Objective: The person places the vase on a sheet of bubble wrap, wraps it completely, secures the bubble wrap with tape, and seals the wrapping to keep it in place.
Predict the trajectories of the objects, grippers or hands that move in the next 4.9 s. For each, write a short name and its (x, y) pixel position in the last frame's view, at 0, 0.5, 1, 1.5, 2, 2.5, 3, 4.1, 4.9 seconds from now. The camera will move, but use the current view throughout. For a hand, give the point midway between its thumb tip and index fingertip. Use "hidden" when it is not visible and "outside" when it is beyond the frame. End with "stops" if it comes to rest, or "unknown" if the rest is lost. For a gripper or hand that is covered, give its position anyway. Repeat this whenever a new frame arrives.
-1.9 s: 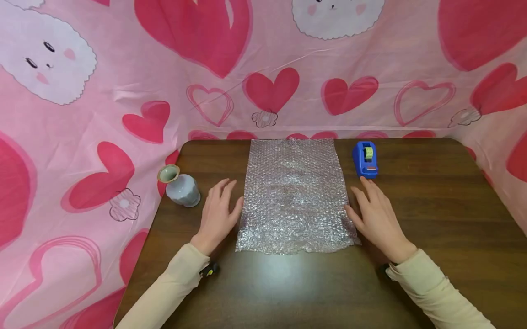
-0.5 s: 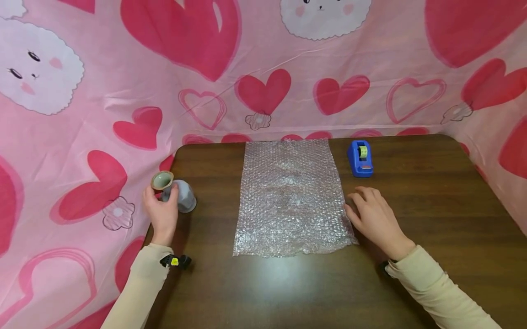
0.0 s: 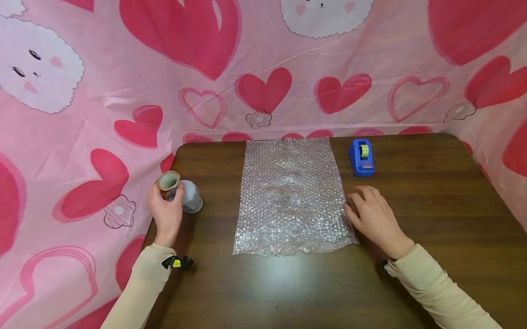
pale blue ceramic vase: (184, 194) (197, 193) (215, 195) (240, 199) (262, 205) (281, 211) (298, 216) (304, 213) (300, 218)
left hand: (171, 182) (187, 181) (210, 184) (239, 189) (263, 196) (286, 203) (303, 208) (297, 201) (286, 211)
right hand: (350, 205) (348, 207) (348, 207) (344, 206) (338, 208) (332, 211) (318, 223) (308, 223) (314, 225)

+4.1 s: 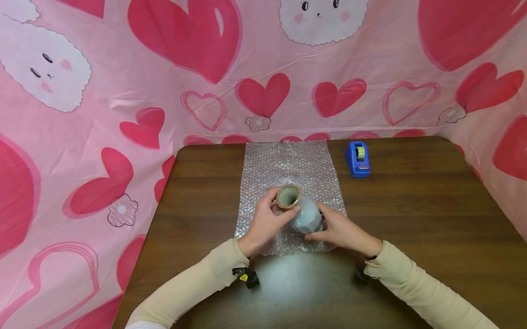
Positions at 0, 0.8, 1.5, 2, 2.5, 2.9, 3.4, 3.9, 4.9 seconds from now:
pale blue ceramic vase: (302, 211) (299, 217) (291, 228) (292, 229) (294, 228) (295, 227) (297, 225) (296, 223) (296, 220)
left hand: (296, 200) (285, 209) (274, 229) (284, 230) (291, 230) (293, 230) (296, 229) (292, 223) (296, 228)
right hand: (306, 221) (312, 223) (303, 232) (302, 231) (302, 230) (302, 230) (302, 228) (300, 231) (300, 224)

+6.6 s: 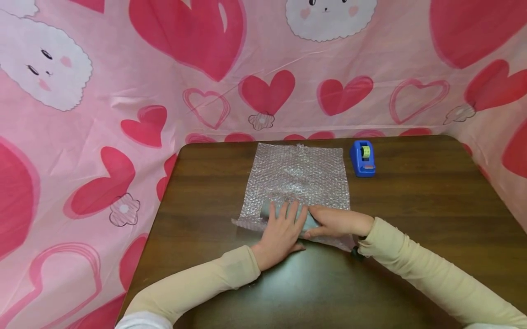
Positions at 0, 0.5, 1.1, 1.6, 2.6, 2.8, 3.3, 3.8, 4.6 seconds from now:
left hand: (307, 229) (303, 227) (302, 220) (301, 220) (306, 219) (305, 222) (300, 222) (300, 220) (300, 216)
right hand: (303, 226) (301, 224) (308, 223) (306, 211) (307, 223) (309, 224) (306, 219) (306, 221) (303, 212)

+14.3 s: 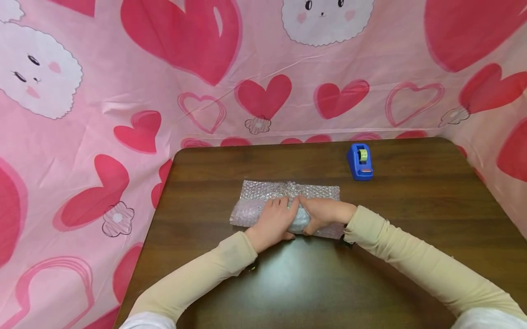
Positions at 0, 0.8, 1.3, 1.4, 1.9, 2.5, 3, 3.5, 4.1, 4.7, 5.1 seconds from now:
pale blue ceramic vase: (298, 218) (297, 217) (294, 215) (294, 215) (292, 213) (295, 209) (296, 204) (298, 202) (294, 207) (294, 203) (295, 201)
left hand: (297, 220) (297, 220) (296, 216) (296, 217) (297, 214) (295, 212) (294, 210) (293, 206) (292, 211) (294, 205) (294, 204)
right hand: (302, 220) (301, 219) (298, 219) (299, 220) (300, 216) (301, 214) (302, 210) (305, 204) (301, 212) (299, 205) (300, 203)

